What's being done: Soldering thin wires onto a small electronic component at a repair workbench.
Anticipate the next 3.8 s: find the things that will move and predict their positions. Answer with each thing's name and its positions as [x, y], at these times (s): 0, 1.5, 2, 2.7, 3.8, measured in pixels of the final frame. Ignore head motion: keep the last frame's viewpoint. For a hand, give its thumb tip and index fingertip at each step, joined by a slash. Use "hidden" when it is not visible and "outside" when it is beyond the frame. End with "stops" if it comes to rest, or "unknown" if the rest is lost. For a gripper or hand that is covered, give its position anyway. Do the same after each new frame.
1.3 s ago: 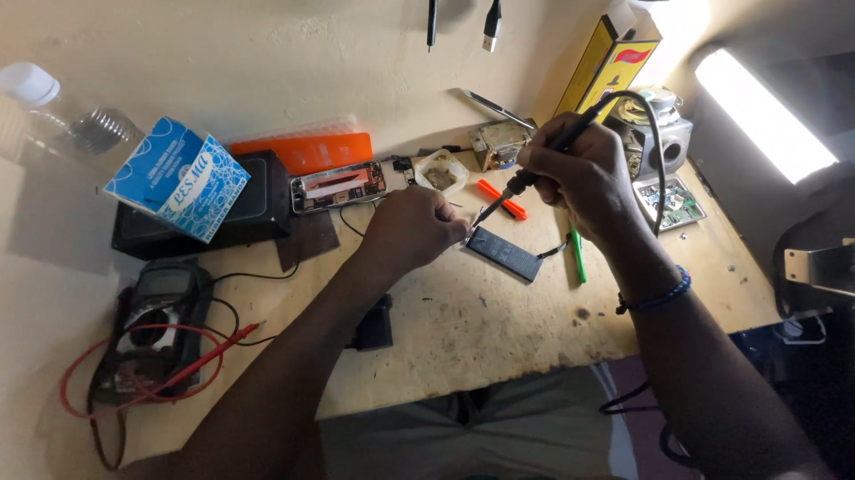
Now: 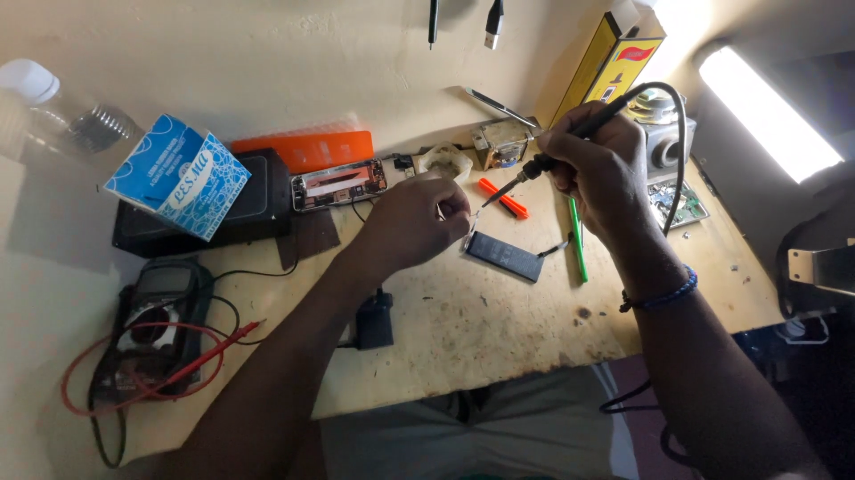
black soldering iron: [557, 151] [555, 153] [553, 154] [552, 154] [523, 189]
left hand: [469, 220]/[465, 215] [457, 235]/[460, 234] [458, 237]/[457, 238] [450, 248]/[459, 247] [449, 262]/[459, 257]
right hand: [539, 136]/[548, 134] [539, 145]/[547, 141] [535, 146]/[543, 142] [536, 148]/[544, 143] [497, 202]/[506, 193]

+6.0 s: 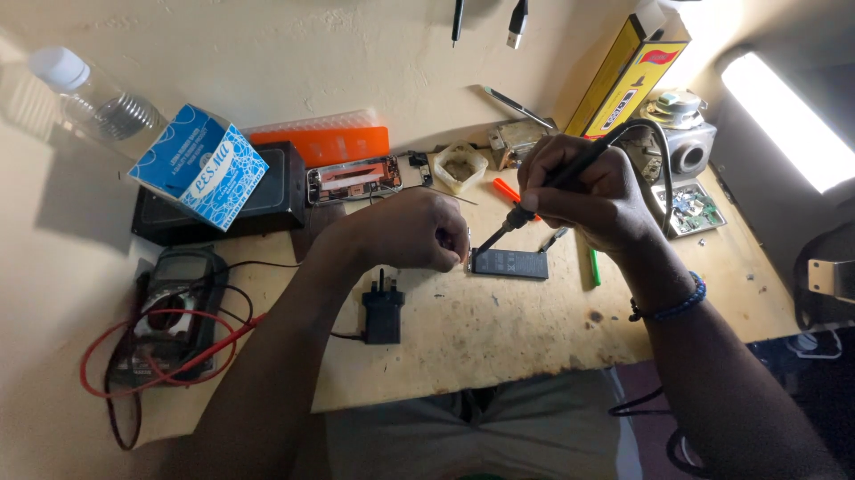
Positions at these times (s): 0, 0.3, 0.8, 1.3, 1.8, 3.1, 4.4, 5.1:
black soldering iron: [545, 192] [545, 192] [537, 200] [544, 192] [646, 134] [755, 149] [732, 166] [732, 166]
left hand: [460, 258]/[468, 257] [463, 256]/[466, 258] [462, 258]/[464, 259] [466, 257]/[462, 259] [475, 264]/[471, 258] [585, 149]/[582, 150] [551, 150]/[538, 152] [502, 142]/[499, 138]
right hand: [520, 201]/[533, 191] [521, 198]/[533, 189] [506, 209]/[520, 199] [518, 199]/[532, 189] [629, 120]/[637, 121] [763, 136]/[758, 143] [550, 143]/[548, 132] [508, 129]/[500, 122]

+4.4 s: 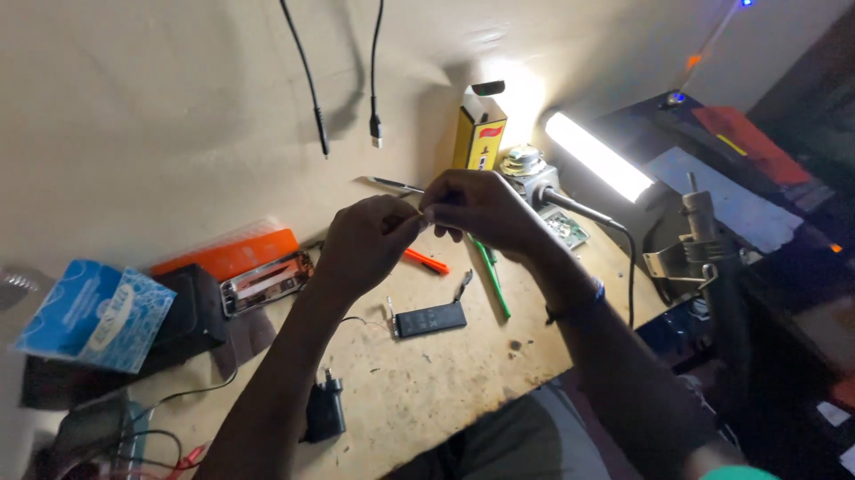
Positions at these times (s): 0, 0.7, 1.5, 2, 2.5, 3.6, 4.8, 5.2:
left hand: [428, 218]/[421, 221] [388, 220]/[386, 216] [378, 204]/[378, 215] [342, 188]/[352, 201] [324, 182]/[339, 207] [365, 203]/[361, 197] [365, 204]/[380, 199] [366, 203]/[382, 198]
right hand: [425, 213]/[422, 204] [389, 209]/[382, 205] [382, 211]/[375, 208] [389, 203]/[382, 201] [375, 196]/[369, 204] [380, 191]/[365, 195] [376, 196]/[358, 203] [377, 195]/[360, 205]

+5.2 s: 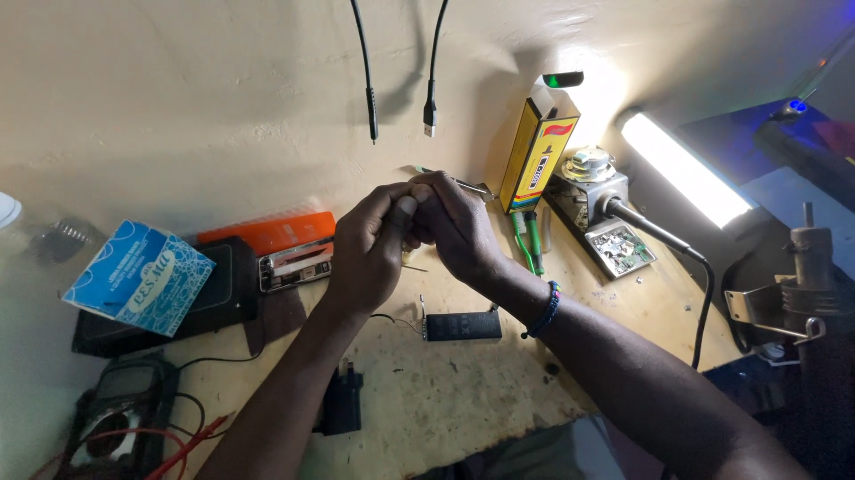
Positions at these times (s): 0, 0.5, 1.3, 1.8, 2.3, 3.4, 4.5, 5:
left hand: [407, 199]/[425, 195] [406, 200]/[426, 193] [409, 203]/[415, 203] [403, 198]/[413, 195] [405, 201]/[410, 200] [381, 201]/[388, 202] [403, 196]/[411, 195] [404, 198]/[414, 196]
right hand: [420, 191]/[401, 199] [421, 191]/[401, 200] [423, 187]/[410, 195] [421, 178]/[402, 206] [420, 184]/[407, 212] [434, 167]/[425, 202] [425, 179]/[413, 204] [417, 192]/[407, 205]

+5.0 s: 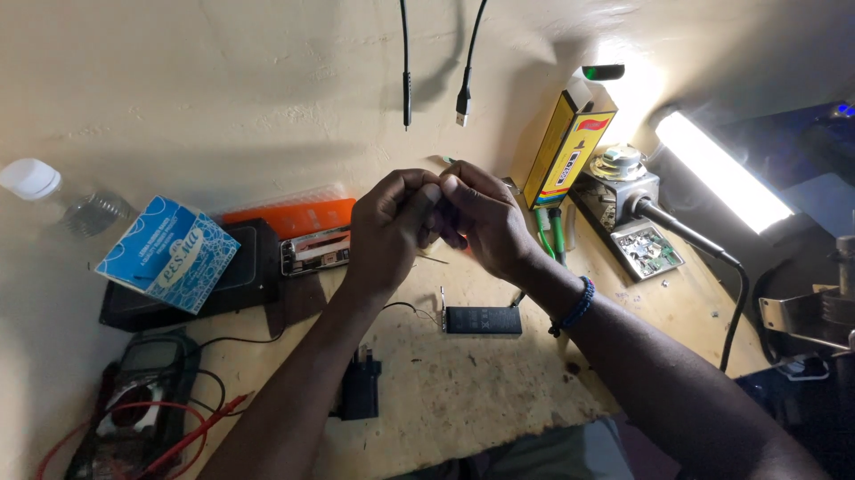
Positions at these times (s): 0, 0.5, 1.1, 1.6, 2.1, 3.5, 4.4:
flat black phone battery: [482, 320] [482, 320] [482, 320] [482, 320] [482, 320] [478, 325] [429, 212]
left hand: [433, 187]/[444, 185] [427, 177]/[438, 183] [438, 180]/[428, 195] [439, 179]/[432, 191] [434, 179]/[439, 186] [398, 177]/[409, 180] [406, 187]/[415, 183]
right hand: [447, 181]/[434, 194] [438, 192]/[430, 200] [427, 201]/[431, 217] [430, 198]/[432, 216] [442, 180]/[430, 205] [472, 347]/[478, 309] [433, 203]/[435, 194]

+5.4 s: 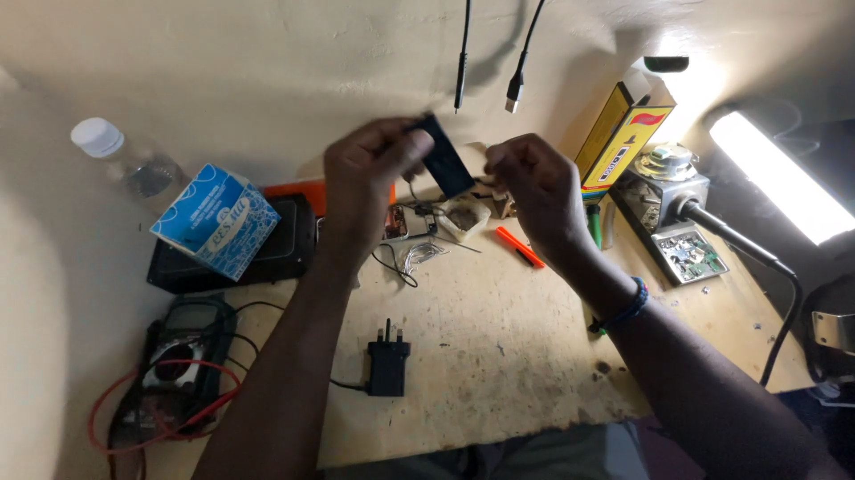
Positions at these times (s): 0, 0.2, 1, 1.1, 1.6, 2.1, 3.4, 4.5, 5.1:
flat black phone battery: [442, 157] [400, 135] [427, 151] [424, 151] [423, 163] [430, 169] [425, 174] [471, 212] [465, 213]
black plug adapter with thin wire: [387, 367] [387, 367] [426, 333] [442, 311] [491, 301] [483, 294] [494, 256] [571, 167] [544, 224]
left hand: [426, 138]/[427, 126] [380, 116]/[382, 110] [416, 134]/[411, 115] [414, 135]/[411, 116] [416, 136]/[413, 123] [424, 142]/[423, 131] [409, 139]/[413, 135] [469, 179]/[473, 180] [456, 177]/[459, 181]
right hand: [489, 159]/[489, 168] [445, 243]/[453, 247] [424, 373]/[395, 332] [445, 347]/[419, 320] [499, 292]/[484, 303] [484, 308]/[477, 293] [504, 280]/[472, 264] [541, 202]/[549, 170] [521, 259]/[509, 237]

